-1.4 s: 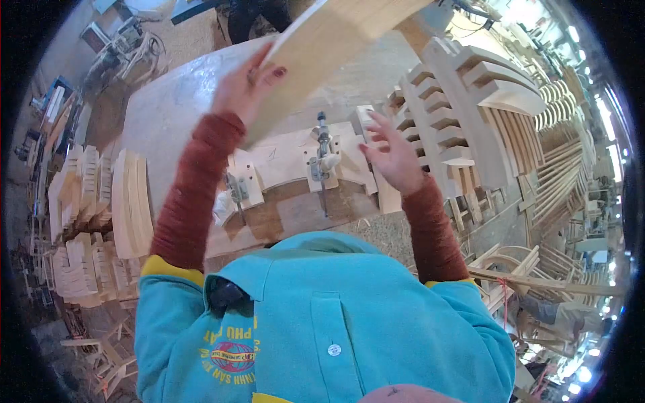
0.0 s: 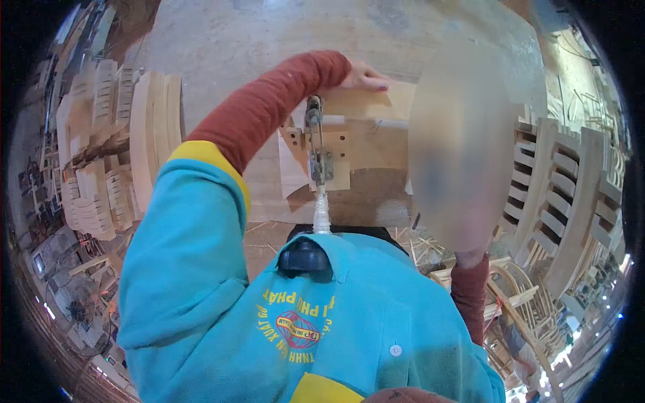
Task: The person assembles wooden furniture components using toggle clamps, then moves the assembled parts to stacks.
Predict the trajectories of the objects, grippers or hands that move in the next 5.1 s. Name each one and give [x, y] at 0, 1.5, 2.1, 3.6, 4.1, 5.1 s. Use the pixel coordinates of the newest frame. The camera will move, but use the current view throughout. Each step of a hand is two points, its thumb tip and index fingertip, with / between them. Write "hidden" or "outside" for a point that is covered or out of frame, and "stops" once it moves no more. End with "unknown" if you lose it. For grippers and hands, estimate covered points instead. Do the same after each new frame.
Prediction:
wooden jig with white-wrapped toggle clamp handles: [361, 149] [382, 152] [376, 152] [458, 12] stops
wooden jig with red-and-black toggle clamp handle: hidden [253, 12] [253, 12] [256, 4] [275, 68] [365, 134]
curved pale wooden slat: [371, 103] [371, 114] [362, 108] outside stops
curved pale wooden slat: hidden outside outside outside [236, 67] [385, 129]
left hand: [387, 89]/[390, 85] [353, 112]/[356, 98] [351, 226]/[324, 199] [304, 16]/[293, 5] [318, 144]/[302, 134] [340, 206]/[318, 169]
right hand: [473, 208]/[487, 177] [432, 186]/[449, 163] [426, 183]/[439, 158] [489, 151]/[520, 131] [453, 132]/[477, 98] [444, 211]/[462, 190]

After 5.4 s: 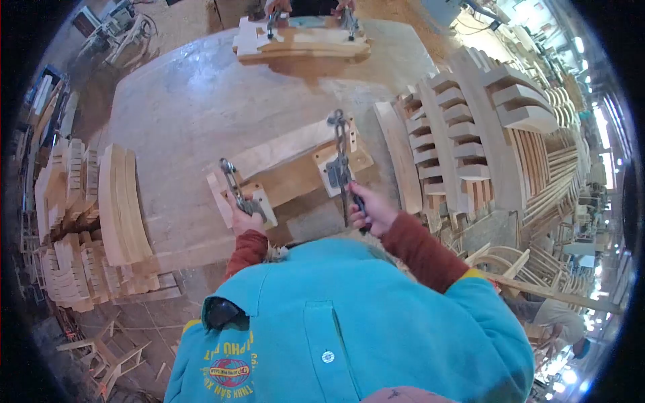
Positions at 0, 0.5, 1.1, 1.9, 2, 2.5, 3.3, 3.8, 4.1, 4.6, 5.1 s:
wooden jig with red-and-black toggle clamp handle: [290, 176] [305, 175] [306, 172] [288, 173] [305, 171] [293, 176] stops
curved pale wooden slat: [280, 150] [268, 154] [268, 154] [268, 154] [268, 154] [275, 150] [89, 206] [100, 205] [102, 193] stops
curved pale wooden slat: [400, 156] [400, 156] [400, 156] [400, 156] [400, 156] [400, 156] [400, 156] [400, 156] [396, 144] [383, 97] [197, 69]
left hand: [252, 210]/[227, 183] [222, 204]/[209, 201] [228, 198]/[210, 194] [228, 200]/[210, 196] [231, 200]/[212, 196] [254, 183]/[238, 153] [102, 233]/[87, 236] [102, 229]/[96, 229] [140, 185]/[129, 175] [290, 126]/[289, 98] [186, 61]/[182, 51]
right hand: [353, 185]/[345, 188] [269, 226]/[267, 225] [246, 224]/[252, 243] [237, 235]/[246, 256] [248, 240]/[253, 265] [322, 239]/[313, 232] [356, 194]/[355, 195] [394, 182]/[407, 167] [395, 185]/[415, 168] [396, 159]/[419, 125] [365, 204]/[376, 161]

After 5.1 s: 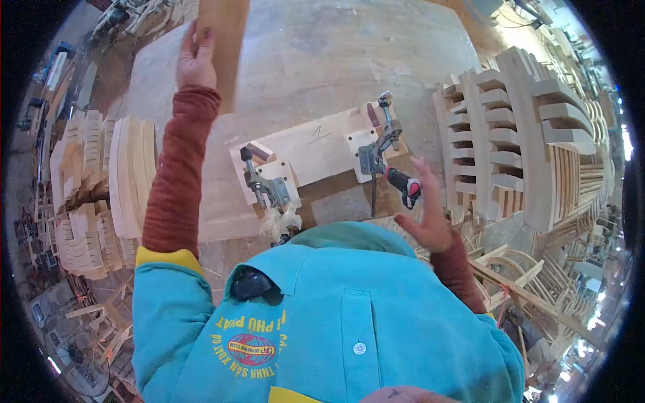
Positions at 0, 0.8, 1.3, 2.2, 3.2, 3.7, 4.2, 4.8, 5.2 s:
wooden jig with red-and-black toggle clamp handle: [319, 151] [320, 160] [319, 157] [318, 159] [319, 158] [319, 160] [321, 73] [413, 32] [414, 30]
curved pale wooden slat: [220, 40] [332, 120] [325, 123] [315, 125] [318, 125] [317, 123] [308, 42] [415, 13] [419, 9]
left hand: [206, 32]/[202, 21] [308, 118]/[311, 113] [308, 117]/[312, 113] [254, 106]/[259, 97] [295, 202]/[284, 193] [288, 200]/[276, 189] [313, 100]/[295, 92] [251, 165]/[229, 151] [276, 170]/[239, 163]
right hand: [401, 207]/[420, 163] [399, 166]/[404, 148] [403, 206]/[398, 207] [368, 189]/[374, 178] [369, 182]/[385, 162] [371, 179]/[381, 160] [377, 58]/[380, 39] [461, 42]/[469, 38] [401, 88]/[401, 68]

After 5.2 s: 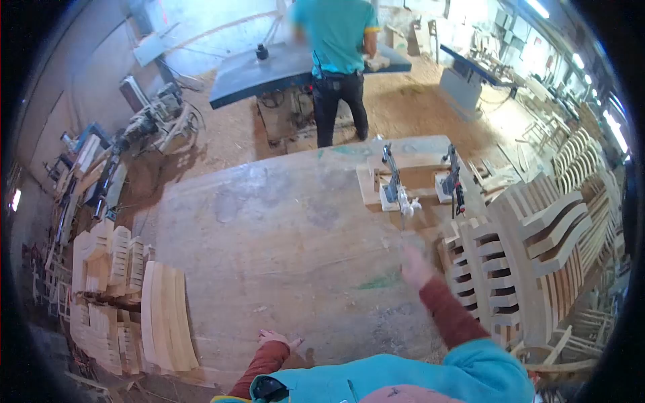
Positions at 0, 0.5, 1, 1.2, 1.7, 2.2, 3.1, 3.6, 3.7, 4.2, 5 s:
wooden jig with white-wrapped toggle clamp handles: hidden hidden hidden hidden [301, 123] [301, 123] [298, 291] [299, 322] [309, 332] [332, 353] [313, 353]
curved pale wooden slat: hidden hidden hidden hidden [291, 133] [291, 133] [267, 285] [275, 301] [289, 302] [329, 318] [319, 314]
left hand: [301, 340]/[268, 330] [300, 348]/[277, 336] [298, 346]/[274, 333] [298, 348]/[273, 331] [297, 348]/[279, 337] [290, 332]/[279, 324] [322, 322]/[317, 319] [293, 358]/[270, 347] [292, 360]/[267, 351] [297, 366]/[281, 346] [264, 334]/[252, 327]
right hand: [406, 266]/[405, 246] [404, 357]/[415, 330] stops

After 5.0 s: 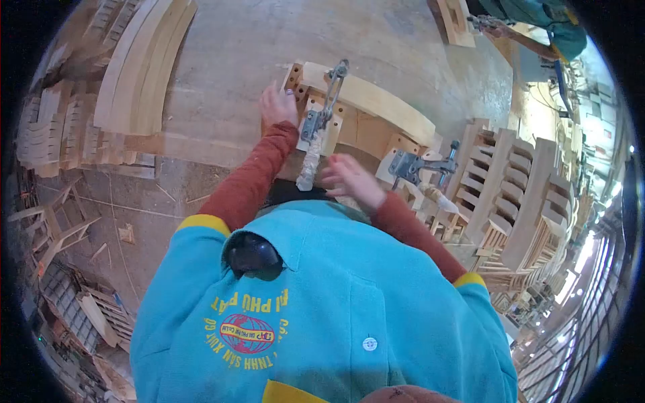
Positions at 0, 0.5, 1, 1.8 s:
wooden jig with white-wrapped toggle clamp handles: [361, 133] [359, 125] [365, 134] [400, 143]
curved pale wooden slat: [371, 99] [371, 99] [377, 99] [471, 149]
left hand: [287, 92]/[274, 80] [312, 97]/[287, 81] [307, 101]/[284, 82] [342, 143]/[335, 114]
right hand: [334, 161]/[328, 161] [317, 141]/[302, 159] [377, 112]/[382, 78] [462, 145]/[487, 129]

